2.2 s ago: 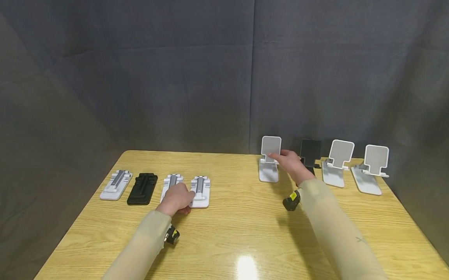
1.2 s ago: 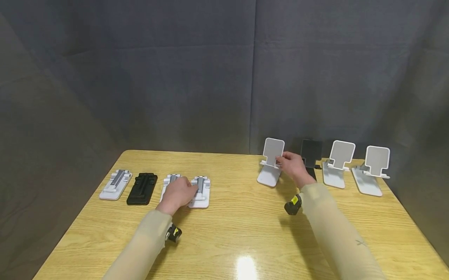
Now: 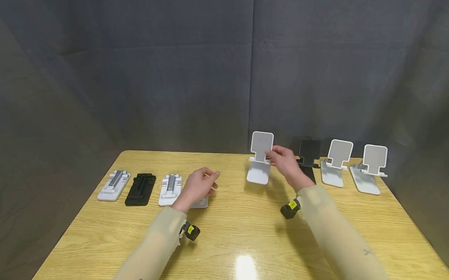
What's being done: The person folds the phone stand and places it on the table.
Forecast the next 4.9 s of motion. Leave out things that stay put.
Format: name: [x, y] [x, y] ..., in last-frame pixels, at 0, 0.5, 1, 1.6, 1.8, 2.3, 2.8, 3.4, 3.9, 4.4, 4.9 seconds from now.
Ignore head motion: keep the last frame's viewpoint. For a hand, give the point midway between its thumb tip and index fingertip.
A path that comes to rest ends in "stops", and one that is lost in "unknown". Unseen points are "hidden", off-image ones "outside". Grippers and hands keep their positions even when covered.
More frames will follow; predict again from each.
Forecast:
white folding phone stand: [260, 158] [253, 156] [247, 156] [242, 161] [242, 162] [246, 166] [245, 165] [245, 165] [248, 169] stops
left hand: [219, 173] [229, 173] [237, 174] [247, 176] [248, 178] [250, 182] [251, 182] [252, 184] stops
right hand: [265, 150] [259, 148] [252, 146] [248, 150] [247, 151] [250, 154] [247, 154] [246, 156] [248, 156] [255, 142] [253, 140]

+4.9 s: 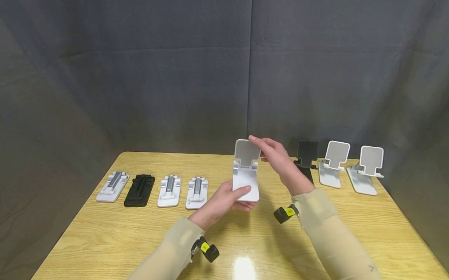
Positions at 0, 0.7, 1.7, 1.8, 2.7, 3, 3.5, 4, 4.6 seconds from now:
white folding phone stand: [246, 170] [244, 172] [239, 173] [239, 173] [236, 173] [236, 173] [234, 173] [222, 176] [175, 184]
left hand: [252, 186] [249, 182] [239, 172] [237, 171] [235, 172] [235, 173] [233, 172] [222, 174] [176, 181]
right hand: [252, 141] [249, 147] [243, 164] [243, 164] [241, 171] [241, 172] [240, 173] [251, 170] [287, 155]

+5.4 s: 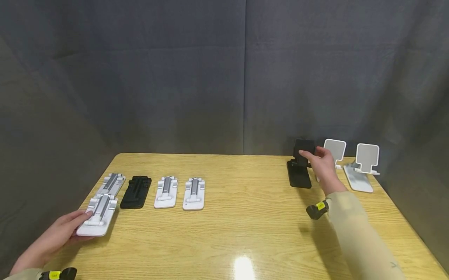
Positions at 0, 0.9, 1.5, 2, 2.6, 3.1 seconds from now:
white folding phone stand: [98, 215] [90, 229] [89, 230] [89, 232] [89, 232] hidden
left hand: [99, 207] [90, 223] unknown

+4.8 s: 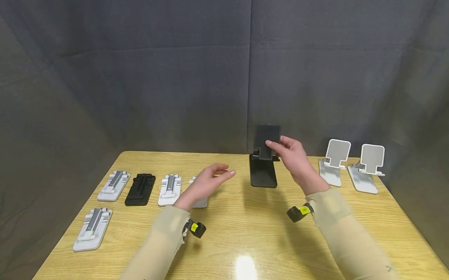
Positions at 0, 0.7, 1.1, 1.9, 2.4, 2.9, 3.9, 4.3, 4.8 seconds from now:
black folding phone stand: [265, 156] [254, 161] [252, 162] [252, 160] [252, 158] [252, 160] [254, 164] stops
left hand: [232, 167] [249, 175] stops
right hand: [271, 147] [255, 146] [253, 147] [252, 148] [250, 151] [250, 152] [262, 138] [266, 132] [262, 136]

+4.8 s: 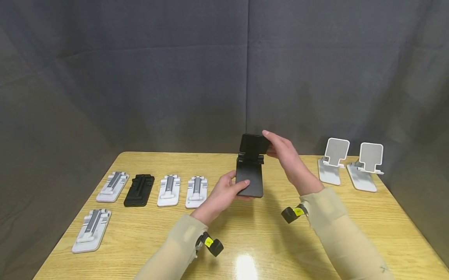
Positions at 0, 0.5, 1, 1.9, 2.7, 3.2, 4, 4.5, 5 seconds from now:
black folding phone stand: [250, 165] [249, 164] [246, 165] [240, 162] [239, 165] [240, 167] [237, 167] [217, 166] [200, 173]
left hand: [249, 176] [247, 174] [245, 173] [240, 163] [235, 159] [237, 164] [234, 165] [215, 163] [200, 169]
right hand: [261, 135] [260, 137] [258, 141] [249, 163] [248, 166] [247, 169] [245, 173] [264, 160] [292, 147]

